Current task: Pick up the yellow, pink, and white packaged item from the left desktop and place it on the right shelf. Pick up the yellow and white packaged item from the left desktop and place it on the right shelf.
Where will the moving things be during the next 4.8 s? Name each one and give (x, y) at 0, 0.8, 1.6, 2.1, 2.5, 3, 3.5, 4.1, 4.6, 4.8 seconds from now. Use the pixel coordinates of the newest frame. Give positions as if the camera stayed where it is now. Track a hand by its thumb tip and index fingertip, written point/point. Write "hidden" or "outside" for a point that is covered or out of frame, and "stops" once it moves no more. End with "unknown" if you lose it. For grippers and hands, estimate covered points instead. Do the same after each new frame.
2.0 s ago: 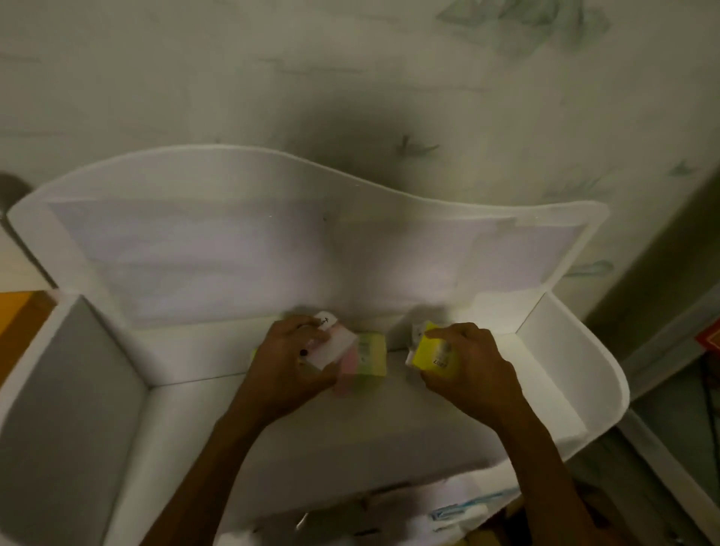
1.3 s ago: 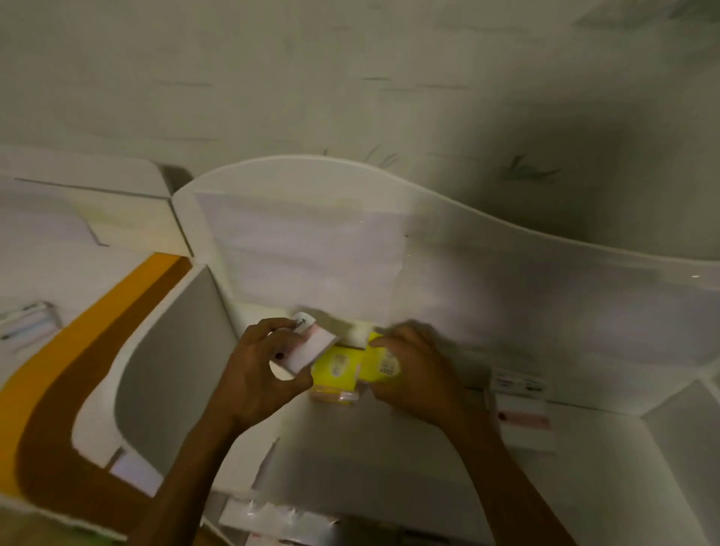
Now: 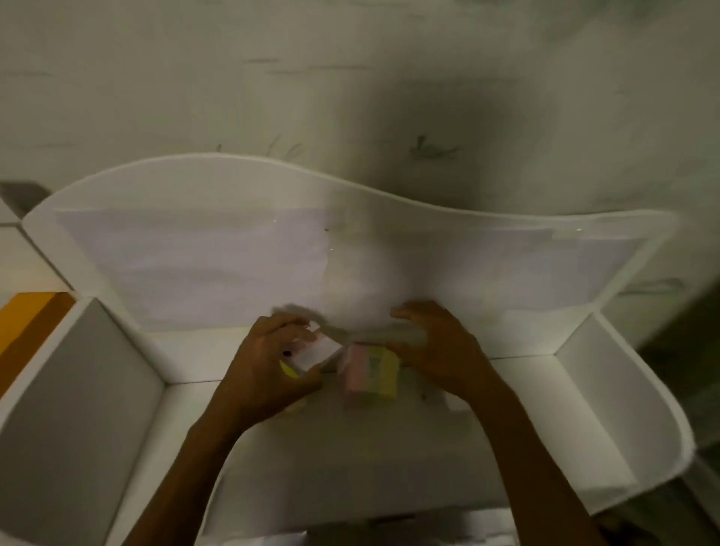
white sticky note pack with pink label: (312, 350) (467, 384) (463, 367) stops
left hand: (320, 378)/(315, 338) (474, 414)/(482, 381) (477, 367)/(466, 314) (374, 353)/(345, 293) (170, 413)/(128, 332) outside outside outside outside outside
right hand: (388, 342)/(390, 312) (555, 352)/(556, 329) (516, 353)/(517, 314) (437, 339)/(435, 294) (258, 386)/(261, 325) outside outside outside outside outside

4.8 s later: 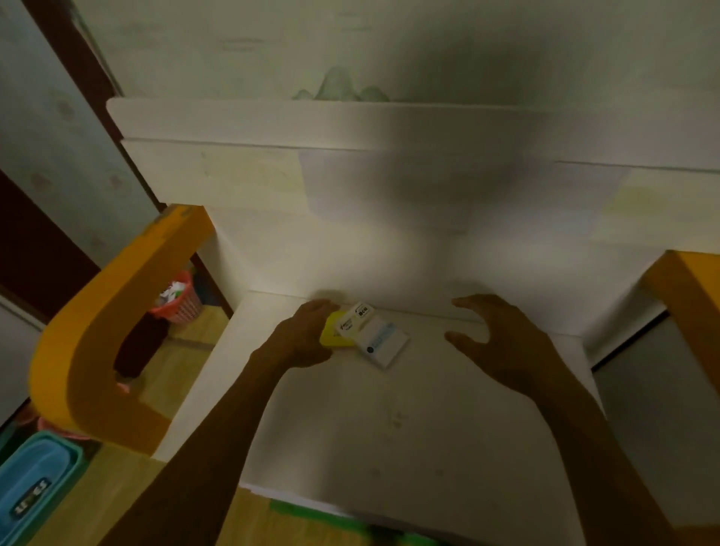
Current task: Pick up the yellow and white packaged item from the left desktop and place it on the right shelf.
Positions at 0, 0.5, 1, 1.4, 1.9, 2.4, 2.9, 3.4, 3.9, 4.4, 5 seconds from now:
yellow sticky note pad: (335, 331) (335, 332) (308, 328) (293, 308) (291, 301) (323, 280) (384, 265) (549, 245) outside outside outside
white sticky note pack with blue label: (374, 334) (374, 334) (374, 334) (365, 339) (366, 342) (400, 288) (474, 259) (699, 273) outside outside outside
left hand: (335, 352)/(336, 300) (341, 349)/(334, 307) (312, 350)/(302, 310) (296, 335)/(284, 289) (295, 325)/(282, 279) (327, 308)/(318, 260) (384, 296)/(380, 240) (543, 290)/(541, 217) outside outside outside
right hand: (447, 331)/(452, 295) (436, 348)/(445, 317) (392, 346)/(401, 313) (366, 364)/(373, 321) (368, 364)/(373, 329) (397, 316)/(406, 274) (468, 298)/(489, 244) (697, 328)/outside outside outside outside

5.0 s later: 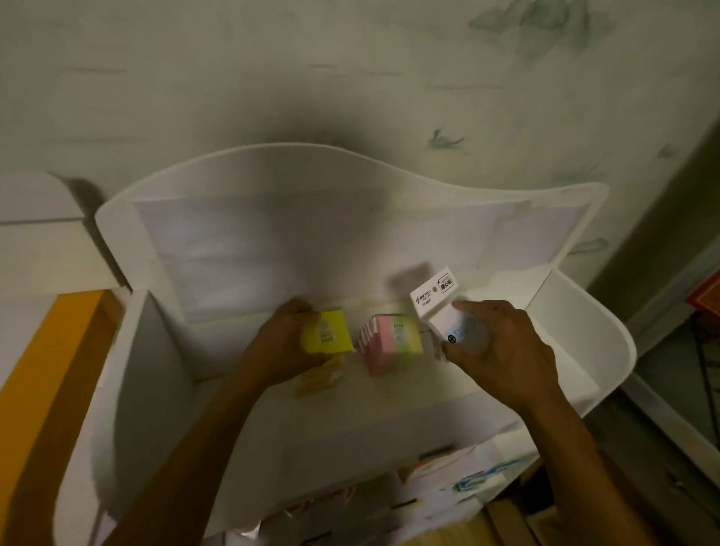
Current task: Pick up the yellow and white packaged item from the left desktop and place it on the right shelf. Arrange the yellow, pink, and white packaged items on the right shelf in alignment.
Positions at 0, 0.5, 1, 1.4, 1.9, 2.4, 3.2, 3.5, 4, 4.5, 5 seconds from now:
yellow sticky note pad: (326, 332) (330, 342) (334, 336) (334, 336) (334, 336) (334, 336) (334, 336) (320, 340) (319, 344) (328, 379) (322, 401)
white sticky note pack with blue label: (447, 311) (487, 297) (477, 302) (465, 314) stops
stack of yellow sticky note pads: (319, 373) (319, 373) (319, 373) (319, 373) (319, 373) (319, 373) (319, 373) (323, 356) (322, 356) (321, 367) (313, 371)
left hand: (329, 360)/(319, 322) (332, 367)/(323, 331) (394, 326)/(378, 280) (430, 325)/(410, 283) (421, 336)/(398, 290) (374, 328)/(344, 281) (316, 344)/(288, 327) (316, 343)/(293, 351) (309, 350)/(306, 351) (319, 372)/(292, 340) (323, 407)/(282, 357)
right hand: (438, 342)/(460, 299) (480, 324)/(493, 293) (466, 316)/(483, 300) (454, 330)/(472, 303) (461, 320)/(475, 296) (413, 305)/(399, 270) (323, 338)/(335, 320) (318, 339)/(329, 335) (326, 339)/(323, 347) (345, 379)/(332, 350) (339, 405)/(325, 356)

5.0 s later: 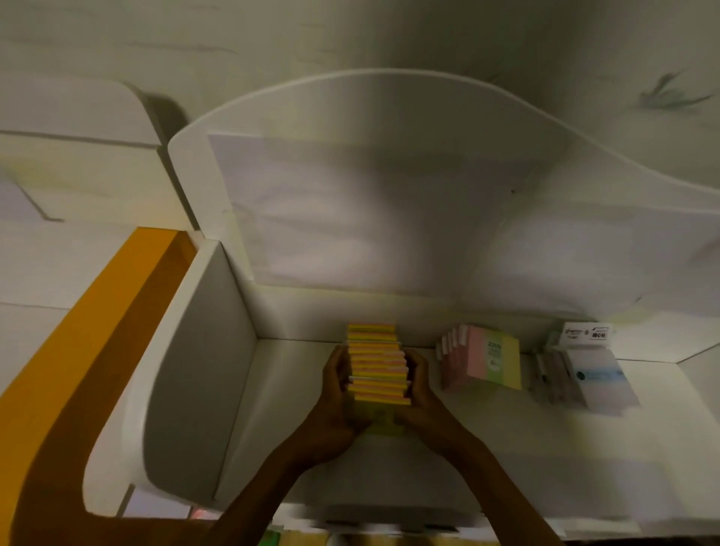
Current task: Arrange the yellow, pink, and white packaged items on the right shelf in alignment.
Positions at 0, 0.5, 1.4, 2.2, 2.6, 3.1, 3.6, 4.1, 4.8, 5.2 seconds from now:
yellow sticky note pad: (379, 413) (376, 397) (370, 394) (370, 340) stops
stack of yellow sticky note pads: (377, 369) (374, 363) (371, 360) (369, 352) stops
left hand: (379, 418)/(346, 345) (373, 403)/(346, 338) (370, 392)/(357, 339) (364, 340)/(370, 337) (361, 333)/(375, 335) (351, 327)/(375, 329) (382, 337)/(358, 295) (476, 364)/(466, 319) (472, 347)/(450, 344) (488, 340)/(477, 340)
right hand: (397, 418)/(394, 355) (374, 403)/(401, 339) (372, 401)/(372, 343) (379, 335)/(367, 347) (377, 323)/(361, 330) (376, 325)/(361, 326) (410, 317)/(414, 310) (526, 350)/(540, 314) (491, 355)/(493, 341) (483, 360)/(479, 349)

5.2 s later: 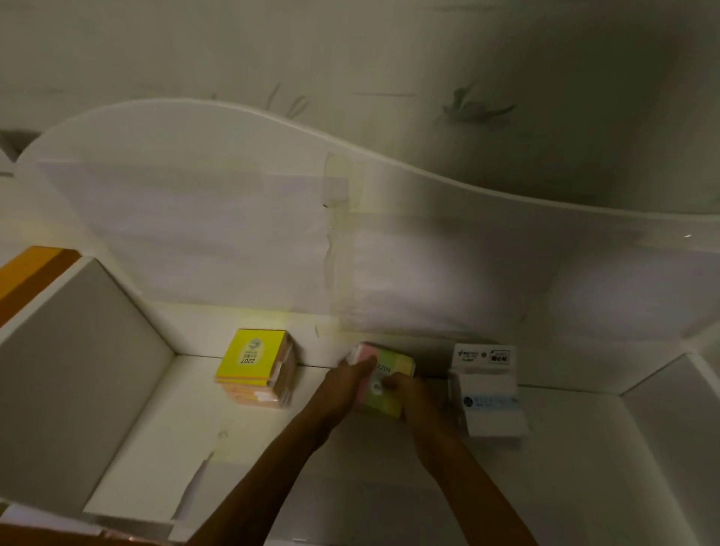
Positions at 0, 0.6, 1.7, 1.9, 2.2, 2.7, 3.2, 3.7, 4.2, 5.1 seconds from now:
stack of pastel striped sticky note pads: (380, 379) (365, 387) (371, 396) (373, 374) (373, 369) (373, 373) (374, 380) stops
left hand: (375, 359)/(374, 361) (372, 413)/(341, 359) (376, 390)/(373, 364) (366, 355)/(375, 364) (363, 347)/(379, 352) (367, 339)/(374, 353) (373, 348)/(341, 344) (392, 382)/(385, 325) (492, 401)/(466, 349) (488, 396)/(476, 381)
right hand: (379, 382)/(382, 370) (360, 420)/(387, 370) (377, 401)/(380, 371) (384, 360)/(370, 361) (384, 351)/(367, 352) (376, 347)/(365, 353) (374, 361)/(421, 327) (471, 378)/(477, 329) (543, 406)/(558, 362) (501, 399)/(493, 398)

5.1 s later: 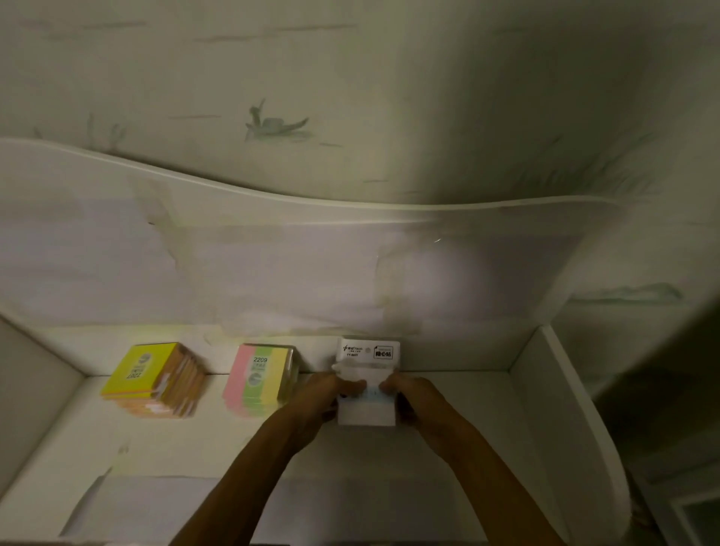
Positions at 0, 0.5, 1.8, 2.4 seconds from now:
white sticky note pack with blue label: (367, 384) (377, 414) (386, 379) (385, 365)
stack of white sticky note packs: (367, 392) (376, 383) (386, 388) (386, 380)
left hand: (364, 385)/(357, 372) (383, 416)/(363, 357) (385, 396)/(385, 384) (375, 362)/(388, 363)
right hand: (378, 387)/(376, 386) (378, 426)/(400, 364) (393, 387)/(385, 383) (395, 352)/(376, 358)

